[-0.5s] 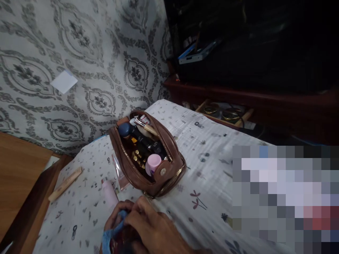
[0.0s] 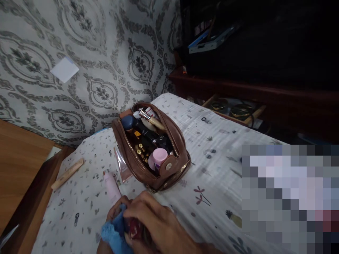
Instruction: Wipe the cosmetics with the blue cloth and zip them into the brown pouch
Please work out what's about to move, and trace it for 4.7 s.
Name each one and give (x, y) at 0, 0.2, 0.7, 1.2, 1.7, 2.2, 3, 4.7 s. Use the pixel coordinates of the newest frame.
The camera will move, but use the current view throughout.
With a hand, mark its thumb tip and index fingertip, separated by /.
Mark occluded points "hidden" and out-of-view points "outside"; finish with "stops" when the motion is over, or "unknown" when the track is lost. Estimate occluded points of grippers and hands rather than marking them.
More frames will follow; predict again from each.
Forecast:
blue cloth: hidden hidden (112, 237) (120, 236) (122, 229) outside (126, 198) (128, 200)
red lip gloss tube: (133, 227) (132, 234) (129, 210) (132, 212) (134, 208) (129, 231) (131, 119) hidden
right hand: (126, 241)/(118, 220) (126, 241)/(119, 232) (131, 216)/(128, 216) (128, 217)/(125, 211) (126, 219)/(127, 207) (128, 240)/(122, 235) (127, 120)/(122, 108) (128, 139)/(123, 138)

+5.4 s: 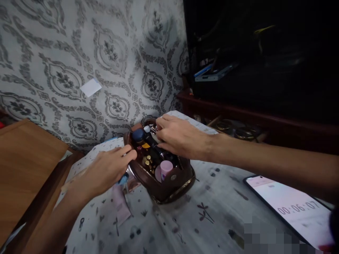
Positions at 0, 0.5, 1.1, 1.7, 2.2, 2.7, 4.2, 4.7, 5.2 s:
black cosmetic tube with silver cap: (156, 149) hidden hidden (142, 137) (133, 142) (132, 145) (130, 146) hidden hidden
beige concealer tube with silver cap: (160, 136) (160, 136) (160, 136) (160, 136) (160, 136) (160, 136) (160, 136) (131, 148) (131, 147)
left hand: (122, 160)/(131, 162) (119, 164)/(128, 169) (120, 166)/(139, 163) (119, 167)/(139, 162) (118, 167)/(138, 163) (121, 166)/(129, 162) (120, 167)/(132, 157) (121, 167)/(129, 156) (123, 164)/(131, 149)
right hand: (159, 142)/(162, 141) (158, 149)/(157, 151) (156, 157)/(157, 157) (147, 132)/(142, 134) (135, 140)/(132, 141) (131, 144)/(130, 140) (147, 118)/(146, 118) (126, 130)/(124, 131) (139, 133)/(135, 136)

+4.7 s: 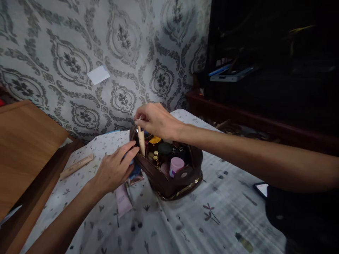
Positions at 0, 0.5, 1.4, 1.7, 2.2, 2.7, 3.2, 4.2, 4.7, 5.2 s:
blue cloth: (135, 171) (136, 170) (130, 167) (110, 177) (116, 179) (113, 179) (114, 177) (134, 154) (128, 155) (113, 162)
shiny rose-gold squeeze tube: (136, 180) (136, 180) (136, 180) (136, 180) (136, 180) (136, 180) (136, 180) (137, 182) (137, 180) (128, 176)
brown zip pouch: (167, 162) (168, 161) (169, 155) (165, 159) stops
left hand: (129, 159)/(138, 149) (131, 157)/(141, 142) (128, 155)/(130, 139) (105, 169)/(107, 164) (117, 177)/(115, 169) (115, 178)/(115, 170) (114, 178)/(116, 170) (135, 157)/(131, 146) (129, 154)/(125, 149) (115, 156)/(113, 157)
right hand: (138, 121)/(136, 122) (151, 127)/(144, 129) (167, 128)/(162, 117) (160, 145)/(147, 139) (135, 202)/(127, 197) (130, 199)/(127, 191) (132, 202)/(127, 195) (135, 197)/(129, 195) (136, 196)/(129, 181) (135, 192)/(132, 171)

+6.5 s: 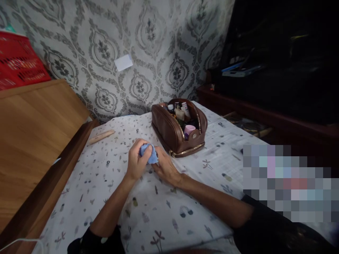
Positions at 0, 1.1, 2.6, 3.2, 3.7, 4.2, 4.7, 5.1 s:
blue cloth: (149, 153) (146, 148) (133, 146) (134, 155) (135, 154) (131, 156) stops
shiny rose-gold squeeze tube: hidden (152, 159) (146, 154) (151, 151) (150, 151) (154, 162) (155, 171) (155, 166)
left hand: (151, 144)/(150, 150) (149, 144)/(153, 140) (139, 141)/(137, 148) (142, 147)/(145, 142) (143, 149)/(144, 144) (142, 148)/(144, 144) (138, 148)/(143, 144) (142, 147)/(145, 144)
right hand: (152, 160)/(146, 151) (146, 163)/(149, 161) (142, 163)/(146, 160) (145, 159)/(149, 155) (147, 160)/(147, 149) (143, 159)/(144, 160) (149, 154)/(143, 153) (143, 162)/(146, 154)

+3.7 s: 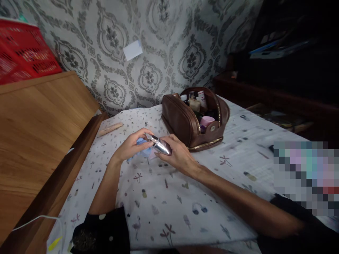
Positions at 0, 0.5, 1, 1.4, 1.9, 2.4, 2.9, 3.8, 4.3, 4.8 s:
blue cloth: (144, 147) (141, 149) (140, 151) (142, 150) (148, 134) (157, 142) (140, 148) (148, 139) (137, 118) (181, 98)
shiny rose-gold squeeze tube: (160, 145) (165, 156) (165, 166) (165, 160) (165, 153) (166, 145) (157, 145) (158, 140) (162, 134) (253, 75)
left hand: (153, 142)/(154, 137) (152, 141)/(154, 137) (148, 140)/(153, 136) (152, 140)/(155, 137) (148, 127)/(146, 124) (160, 135)/(163, 136) (147, 146)/(151, 140) (151, 142)/(152, 139) (144, 118)/(140, 123) (184, 99)/(182, 95)
right hand: (157, 153)/(157, 143) (153, 152)/(154, 154) (160, 147)/(152, 146) (153, 156)/(156, 148) (160, 141)/(159, 144) (170, 131)/(168, 133) (166, 134)/(166, 121) (163, 136)/(174, 137) (166, 145)/(171, 139) (260, 88)/(249, 95)

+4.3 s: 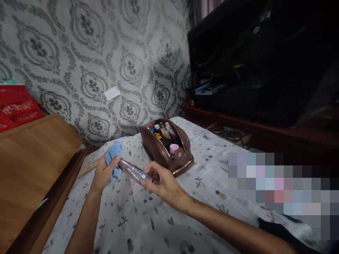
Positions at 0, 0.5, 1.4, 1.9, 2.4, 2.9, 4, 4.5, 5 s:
blue cloth: (114, 157) (149, 134) (148, 141) (149, 141) (150, 141) (143, 140) (145, 142) stops
shiny rose-gold squeeze tube: (133, 171) (182, 123) (165, 135) (163, 139) (164, 142) stops
left hand: (120, 156)/(117, 160) (151, 135)/(151, 131) (150, 140)/(152, 134) (150, 140)/(151, 133) (151, 140)/(153, 134) (146, 138)/(147, 133) (147, 139)/(148, 134) stops
right hand: (138, 182)/(144, 173) (188, 131)/(188, 132) (164, 137)/(167, 137) (163, 135)/(166, 141) (164, 145)/(165, 144) (162, 139)/(157, 137) unknown

